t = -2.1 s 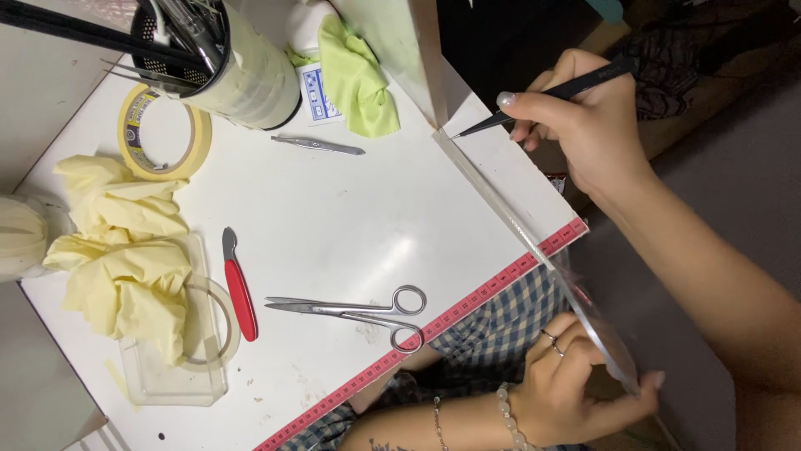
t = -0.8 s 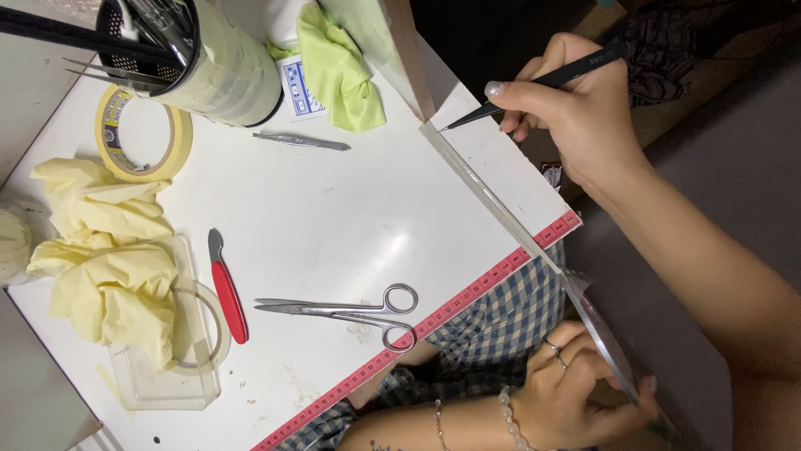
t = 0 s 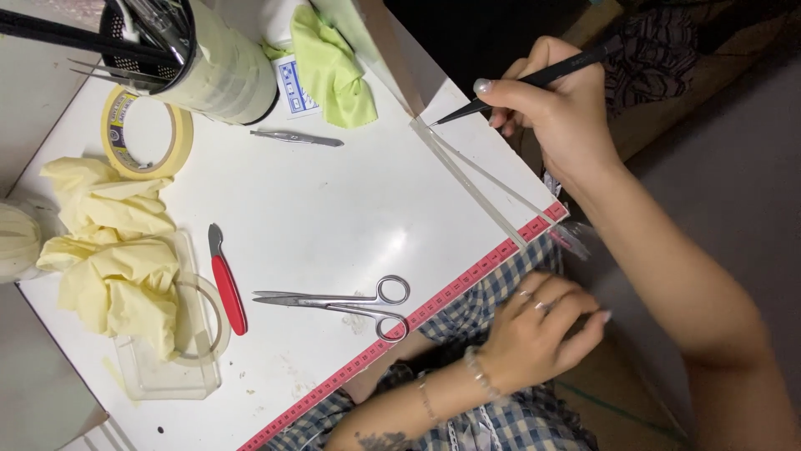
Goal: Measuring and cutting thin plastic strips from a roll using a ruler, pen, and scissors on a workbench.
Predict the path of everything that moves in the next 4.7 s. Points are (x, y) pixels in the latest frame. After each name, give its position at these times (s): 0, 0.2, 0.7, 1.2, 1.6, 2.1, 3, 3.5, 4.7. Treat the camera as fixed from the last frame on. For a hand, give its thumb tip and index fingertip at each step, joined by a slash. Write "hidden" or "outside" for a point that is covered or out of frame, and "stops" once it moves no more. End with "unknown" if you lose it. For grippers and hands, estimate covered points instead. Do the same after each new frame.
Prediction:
thin gray tape roll: (569, 241) (569, 241) (569, 241) (569, 241) (549, 244) (620, 302) (608, 319) (606, 316) (525, 269)
left hand: (605, 311)/(589, 306) (543, 296)/(523, 281) (539, 302)/(544, 297) (531, 333)/(524, 292) (524, 264)/(526, 280) (556, 273)/(578, 274) (560, 284)/(575, 287) (560, 279)/(578, 282) (502, 271)/(510, 250)
right hand: (480, 87)/(525, 97) (477, 87)/(523, 98) (476, 83)/(527, 94) (480, 82)/(527, 97) (479, 84)/(530, 95) (479, 83)/(529, 94) (481, 82)/(528, 93) (482, 82)/(526, 93) (482, 82)/(532, 82)

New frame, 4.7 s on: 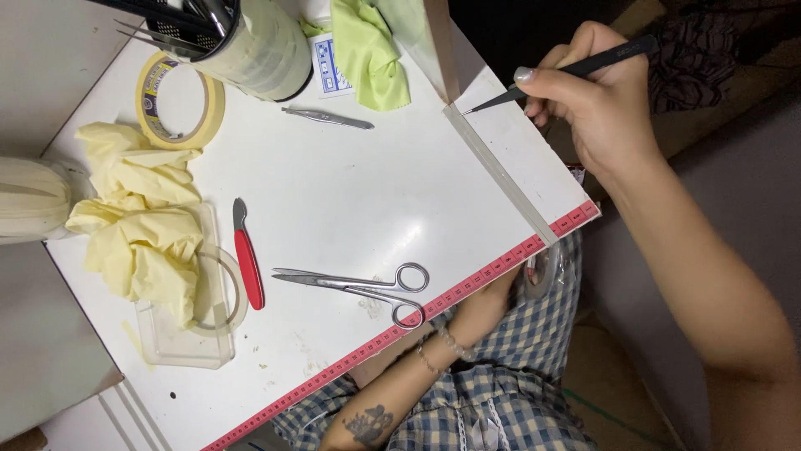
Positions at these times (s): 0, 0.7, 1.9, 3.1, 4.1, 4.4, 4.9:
thin gray tape roll: (541, 271) (555, 256) stops
black tweezers: (563, 75) (557, 66) (638, 217) (525, 116) (514, 85) (509, 92) (511, 100)
left hand: (518, 270)/(528, 249) (481, 214)/(451, 106) (453, 173)/(452, 95) (446, 171)/(449, 106) (321, 103)/(415, 99) (320, 101)/(415, 99) (309, 99)/(369, 133)
right hand: (518, 75)/(571, 78) (513, 68)/(561, 81) (611, 221)/(623, 186) (493, 85)/(487, 115) (486, 66)/(473, 107) (482, 70)/(466, 113) (453, 75)/(472, 109)

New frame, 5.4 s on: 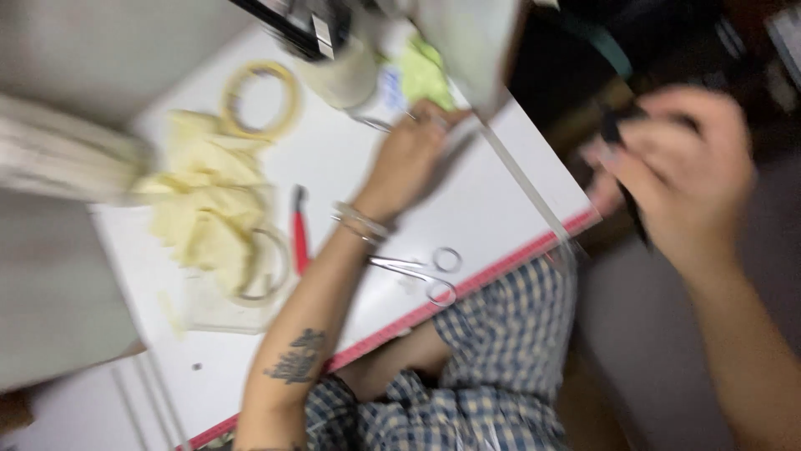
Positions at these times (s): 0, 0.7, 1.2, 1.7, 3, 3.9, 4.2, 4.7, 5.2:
black tweezers: (626, 188) (735, 255) (663, 237) (639, 226) (561, 156) (388, 274) (320, 292) stops
steel scissors: (400, 267) (400, 267) (400, 267) (400, 267) (400, 267) (400, 267) (382, 258) (435, 266) (476, 279)
left hand: (444, 123)/(469, 111) (479, 439)/(480, 387) (414, 393)/(415, 365) (408, 392)/(412, 364) (398, 388)/(404, 364) (405, 401)/(416, 376) (403, 411)/(415, 388) (413, 419)/(424, 397) (452, 350)/(454, 324)
right hand: (602, 147)/(642, 124) (682, 234)/(667, 226) (593, 227)/(587, 227) (580, 219)/(574, 218) (545, 167)/(543, 165) (404, 286)/(388, 273) (342, 303)/(334, 281) (484, 300)/(470, 273) (521, 319)/(510, 293)

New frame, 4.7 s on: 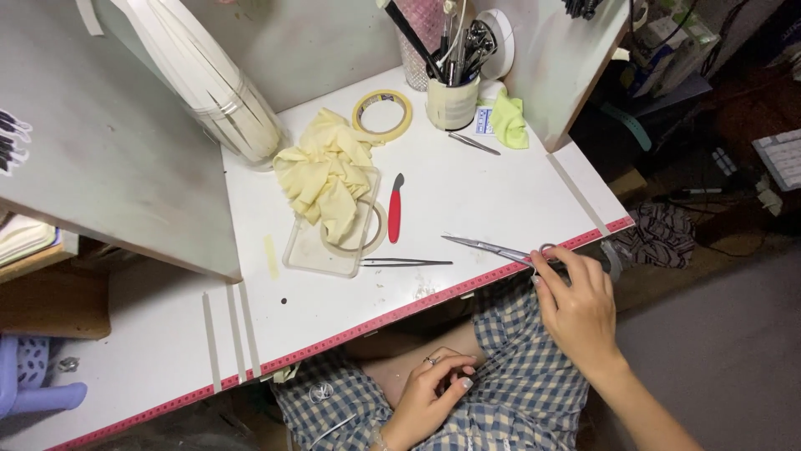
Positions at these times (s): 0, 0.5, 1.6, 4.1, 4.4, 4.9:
thin gray tape roll: (609, 259) (609, 259) (607, 275) (642, 303) (609, 320) (564, 333)
steel scissors: (501, 251) (524, 278) (659, 278) hidden (531, 235) (462, 207)
left hand: (468, 376)/(478, 360) (501, 332)/(504, 310) (637, 303)/(609, 267) (665, 332)/(632, 289) (629, 353)/(597, 304) (582, 373)/(565, 308)
right hand: (540, 279)/(533, 253) (563, 312)/(554, 289) (736, 289)/(671, 259) unknown

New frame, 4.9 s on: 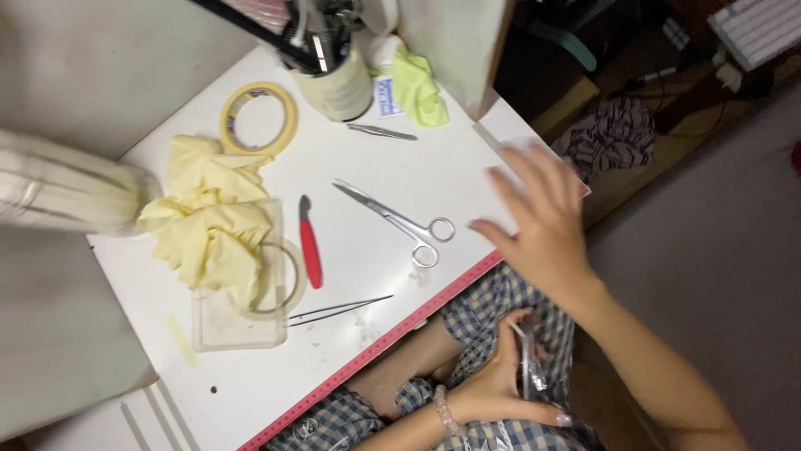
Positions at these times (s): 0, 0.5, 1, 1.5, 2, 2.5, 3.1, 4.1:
thin gray tape roll: (536, 363) (416, 401) outside outside outside outside (438, 342) hidden
left hand: (562, 416)/(533, 312) (447, 442)/(410, 345) outside/(330, 421) outside outside outside (379, 429)/(360, 433) (399, 312)/(375, 273)
right hand: (465, 223)/(485, 176) (484, 250)/(508, 207) (582, 432)/(589, 417) outside outside outside (465, 307)/(467, 301) (479, 220)/(479, 232)

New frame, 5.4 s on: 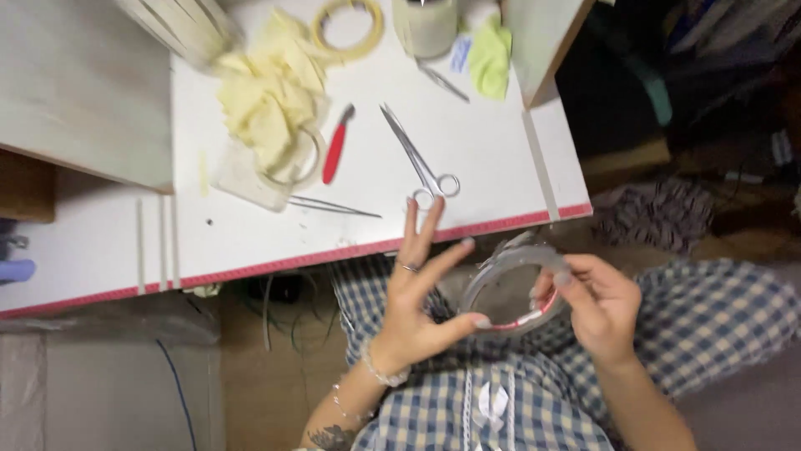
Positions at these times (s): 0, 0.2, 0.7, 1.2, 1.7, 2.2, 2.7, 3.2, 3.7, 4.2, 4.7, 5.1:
thin gray tape roll: (516, 291) (535, 290) (569, 284) (540, 289) (588, 321) (625, 371) (592, 394) hidden hidden hidden (517, 286) (553, 283)
left hand: (487, 318)/(474, 251) (472, 270)/(471, 237) (534, 247)/(534, 246) (496, 254)/(500, 251) (445, 265)/(451, 260) (461, 222)/(460, 219) (565, 163)/(565, 164) (568, 244)/(544, 250) (539, 294)/(551, 304) (512, 309)/(529, 317) (509, 315)/(519, 264) (553, 323)/(544, 307)
right hand: (558, 277)/(547, 273) (576, 270)/(565, 268) (602, 286)/(588, 290) (585, 310)/(572, 308) (626, 322)/(614, 314) (622, 359)/(630, 339) (584, 380)/(602, 376) (519, 322)/(518, 304) (546, 323)/(519, 310) (524, 329)/(522, 333) (560, 306)/(558, 301) (596, 156)/(603, 147)

